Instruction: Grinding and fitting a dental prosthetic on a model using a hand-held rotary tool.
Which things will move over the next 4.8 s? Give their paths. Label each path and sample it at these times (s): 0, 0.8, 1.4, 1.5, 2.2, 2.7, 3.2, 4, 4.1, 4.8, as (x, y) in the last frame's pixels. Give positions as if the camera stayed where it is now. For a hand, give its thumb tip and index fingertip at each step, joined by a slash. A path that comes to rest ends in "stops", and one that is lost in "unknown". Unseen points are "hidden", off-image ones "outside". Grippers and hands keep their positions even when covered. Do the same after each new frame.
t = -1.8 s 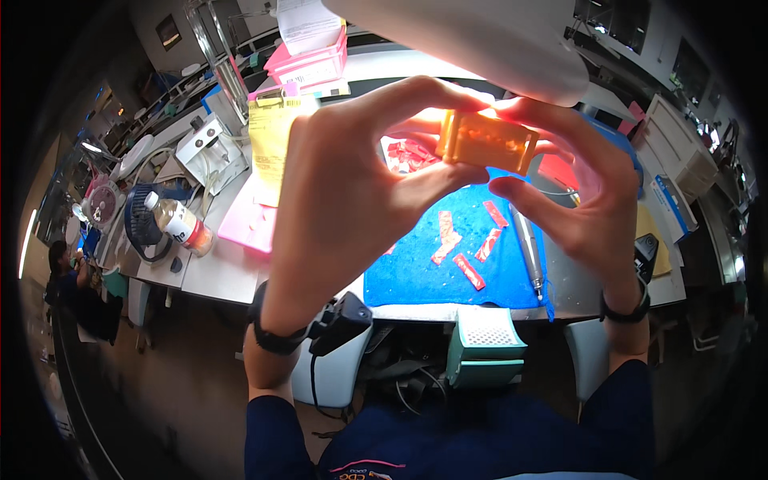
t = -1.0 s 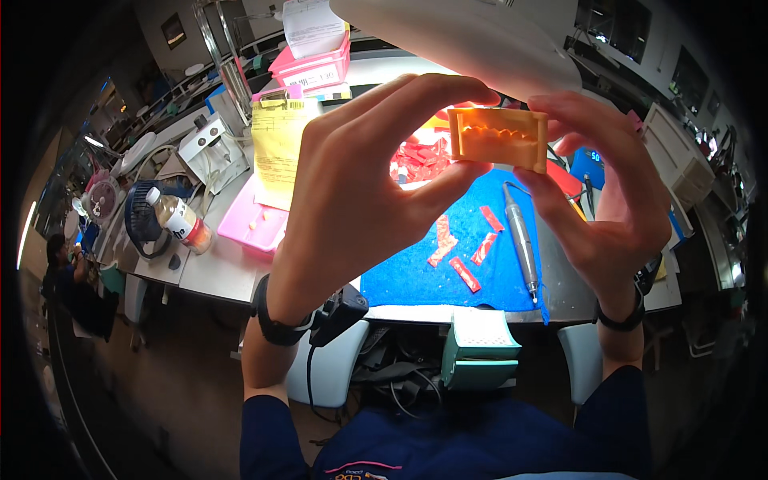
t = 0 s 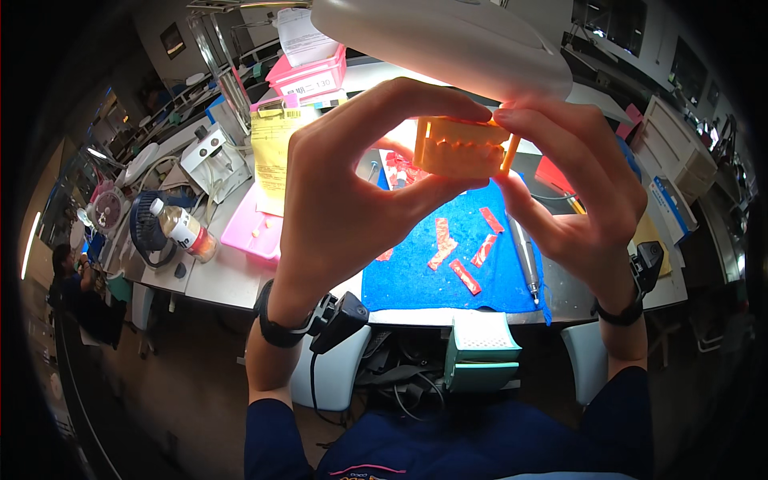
orange articulated dental model: (464, 149) (467, 140) (471, 137) (471, 138) (472, 137) (470, 134) (467, 132) (483, 130) (482, 130) (262, 200)
left hand: (472, 183)/(467, 109) (465, 160)/(467, 98) (461, 159)/(460, 94) (460, 158)/(459, 93) (461, 159)/(460, 95) (464, 161)/(457, 87) (452, 145)/(455, 90) (452, 143)/(461, 86) (454, 143)/(463, 86) (270, 212)/(253, 191)
right hand: (507, 169)/(508, 115) (509, 163)/(513, 113) (514, 159)/(517, 111) (514, 159)/(517, 110) (516, 162)/(537, 121) (512, 160)/(534, 113) (511, 154)/(522, 114) (517, 164)/(533, 127) (517, 164)/(534, 127) (450, 224)/(446, 210)

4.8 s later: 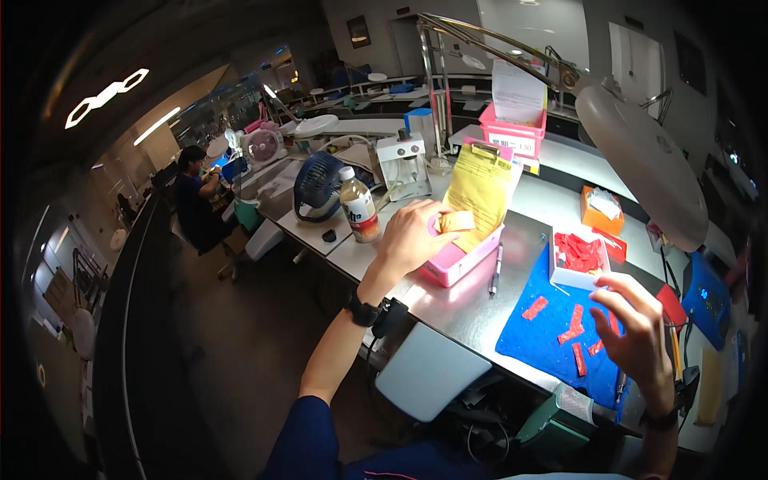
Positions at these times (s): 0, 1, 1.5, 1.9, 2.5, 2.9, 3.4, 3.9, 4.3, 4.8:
orange articulated dental model: (456, 222) (450, 247) (432, 249) (432, 249) hidden hidden hidden hidden hidden hidden
pink tray 046 with yellow form: (462, 248) (462, 248) (462, 248) (454, 256) (585, 237) (665, 139) (670, 139) (657, 195) stops
pink tray 143 with white form: (514, 121) (514, 121) (514, 121) (514, 121) (514, 121) (514, 121) (518, 125) (514, 117) (504, 121) (495, 110)
left hand: (457, 234)/(450, 210) (452, 241)/(446, 235) (412, 233)/(406, 225) (402, 268)/(400, 258) (544, 231)/(543, 203) (505, 132)/(500, 111) (505, 130)/(495, 128) (494, 116)/(488, 113) (488, 116)/(482, 109) (474, 101)/(468, 93)
right hand: (599, 311)/(602, 298) (606, 332)/(610, 328) (595, 358)/(601, 352) (564, 336)/(564, 314) (608, 255)/(607, 241) (665, 212)/(667, 197) (675, 207)/(678, 200) (676, 233)/(681, 221) (640, 289)/(643, 283) (631, 289)/(634, 284)

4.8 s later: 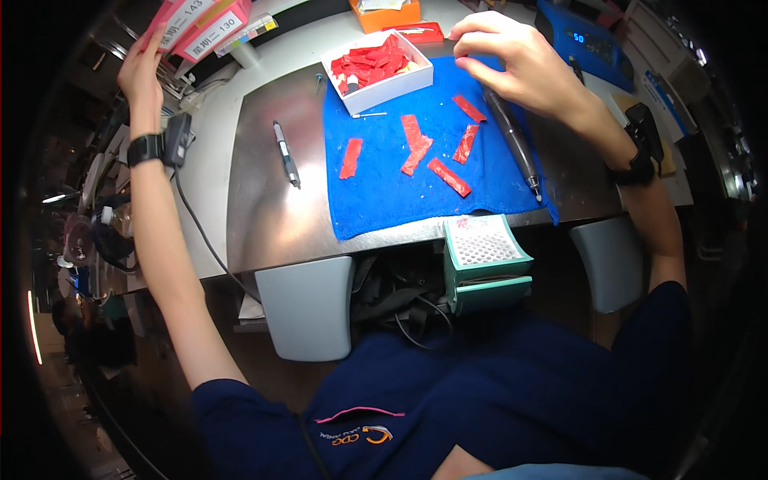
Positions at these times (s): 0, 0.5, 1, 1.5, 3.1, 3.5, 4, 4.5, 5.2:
pink tray 143 with white form: (180, 18) (225, 134) (262, 245) (299, 237) (270, 206) stops
yellow dental arch model: hidden hidden (268, 229) (268, 229) (266, 186) (274, 186) (445, 192) (426, 187) (434, 194)
small dental crown: hidden hidden hidden hidden hidden (473, 158) (479, 146) (479, 154) (445, 180)
left hand: (160, 30)/(155, 29) (176, 180)/(171, 169) (247, 304)/(239, 301) (292, 294)/(274, 283) (251, 183)/(261, 168) (259, 188)/(269, 174) (447, 205)/(439, 181) (427, 209)/(424, 170) (429, 206)/(423, 185)
right hand: (465, 61)/(466, 52) (493, 75)/(490, 62) (428, 150)/(425, 135) (323, 179)/(319, 175) (445, 174)/(437, 169) (486, 151)/(457, 155) (497, 142)/(466, 134) (492, 152)/(463, 149) (463, 189)/(456, 178)

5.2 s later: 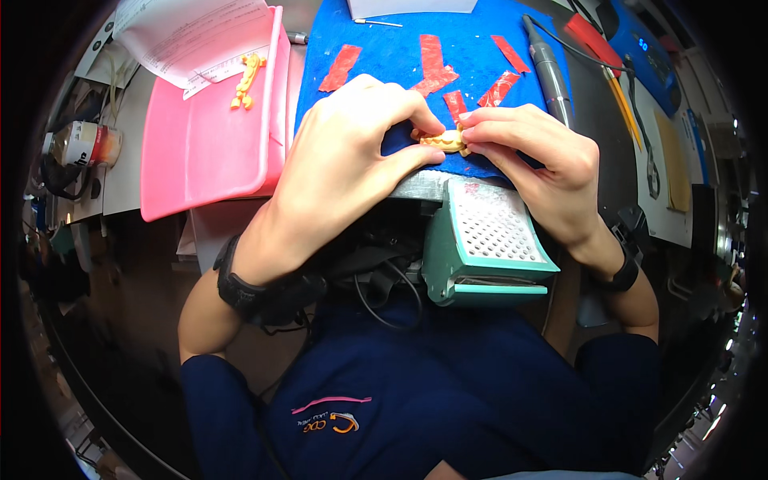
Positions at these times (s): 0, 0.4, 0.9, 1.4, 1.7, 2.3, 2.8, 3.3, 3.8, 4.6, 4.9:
yellow dental arch model: (442, 142) (444, 140) (461, 133) (471, 143) (465, 138) (487, 153) (489, 148) (476, 148) (484, 141) (480, 130) (496, 137)
small dental crown: (461, 127) (462, 126) (463, 120) (475, 132) (471, 128) hidden hidden hidden hidden hidden hidden
left hand: (430, 155)/(429, 126) (429, 153)/(428, 125) (449, 143)/(447, 117) (456, 154)/(458, 129) (455, 154)/(460, 120) (446, 162)/(475, 147) (449, 164)/(468, 143) (455, 165)/(469, 145) (468, 166)/(457, 151) (465, 154)/(463, 135) (468, 152)/(464, 136)
right hand: (482, 146)/(478, 130) (480, 144)/(472, 131) (484, 152)/(474, 112) (495, 154)/(492, 125) (495, 150)/(486, 111) (485, 170)/(479, 134) (490, 169)/(485, 135) (497, 153)/(495, 130) (492, 154)/(490, 137) (481, 143)/(489, 128) (506, 109)/(508, 94)

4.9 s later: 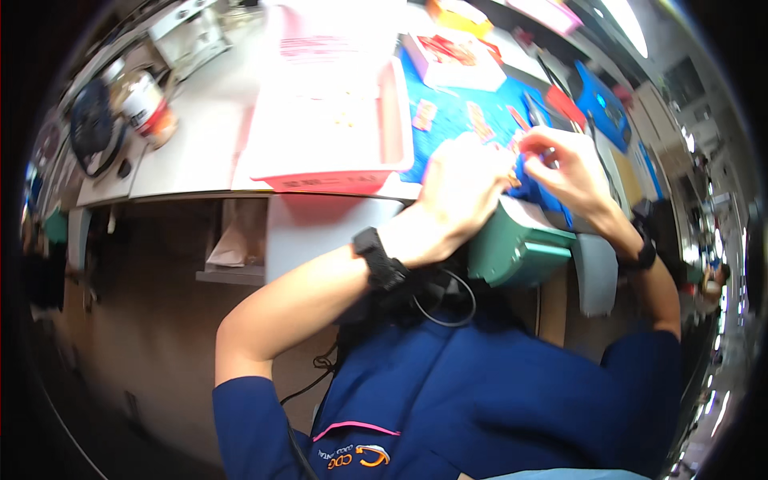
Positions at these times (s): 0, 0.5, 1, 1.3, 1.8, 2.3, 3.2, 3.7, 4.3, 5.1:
pink tray 143 with white form: (332, 130) (332, 130) (327, 128) (284, 103) stops
yellow dental arch model: (509, 178) (271, 120) hidden hidden hidden hidden hidden hidden hidden hidden
small dental crown: hidden hidden hidden hidden (503, 166) (515, 174) (521, 178) (516, 173) (522, 175) (513, 169)
small yellow tooth die: hidden (326, 114) (373, 131) (401, 143) (444, 164) (511, 169) (514, 176) (512, 172) (518, 176) (509, 170)
gray rotary handpiece: (534, 113) (534, 113) (534, 113) (534, 113) (534, 113) (534, 113) (534, 113) (534, 113) (534, 113) (610, 178)
left hand: (506, 178)/(505, 168) (292, 121)/(286, 117) (302, 174)/(306, 145) (303, 149)/(292, 118) (438, 172)/(434, 157) (511, 180)/(505, 158) (513, 183)/(506, 169) (505, 178)/(504, 165) (507, 187)/(508, 165) (509, 176)/(505, 162)
right hand: (525, 153)/(525, 144) (343, 110)/(334, 100) (372, 76)/(372, 76) (469, 154)/(463, 144) (509, 178)/(499, 169) (523, 181)/(514, 167) (526, 184)/(521, 170) (524, 178)/(518, 164) (528, 179)/(527, 170) (616, 164)/(592, 165)

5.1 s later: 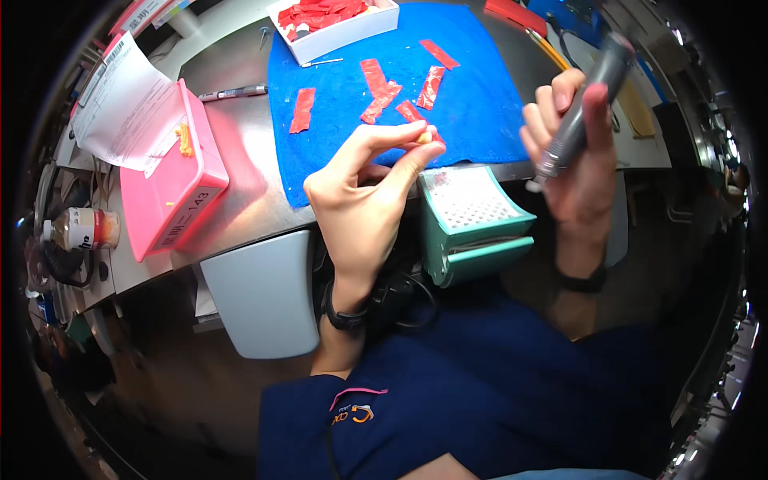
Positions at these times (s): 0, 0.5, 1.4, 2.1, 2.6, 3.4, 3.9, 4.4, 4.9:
gray rotary handpiece: (584, 108) (511, 112) (497, 117) stops
left hand: (427, 147)/(414, 130) (413, 150)/(388, 135) (416, 150)/(398, 129) (418, 153)/(400, 134) (419, 151)/(399, 134) (413, 156)/(399, 141) (415, 157)/(401, 143) (417, 157)/(400, 145) (418, 153)/(396, 135)
right hand: (588, 85)/(550, 93) (524, 96)/(466, 90) (516, 107)/(460, 106) (512, 107)/(456, 105) (513, 112)/(456, 109) (514, 112)/(459, 107) (514, 112)/(459, 108) (517, 112)/(460, 107) (518, 108)/(463, 108)

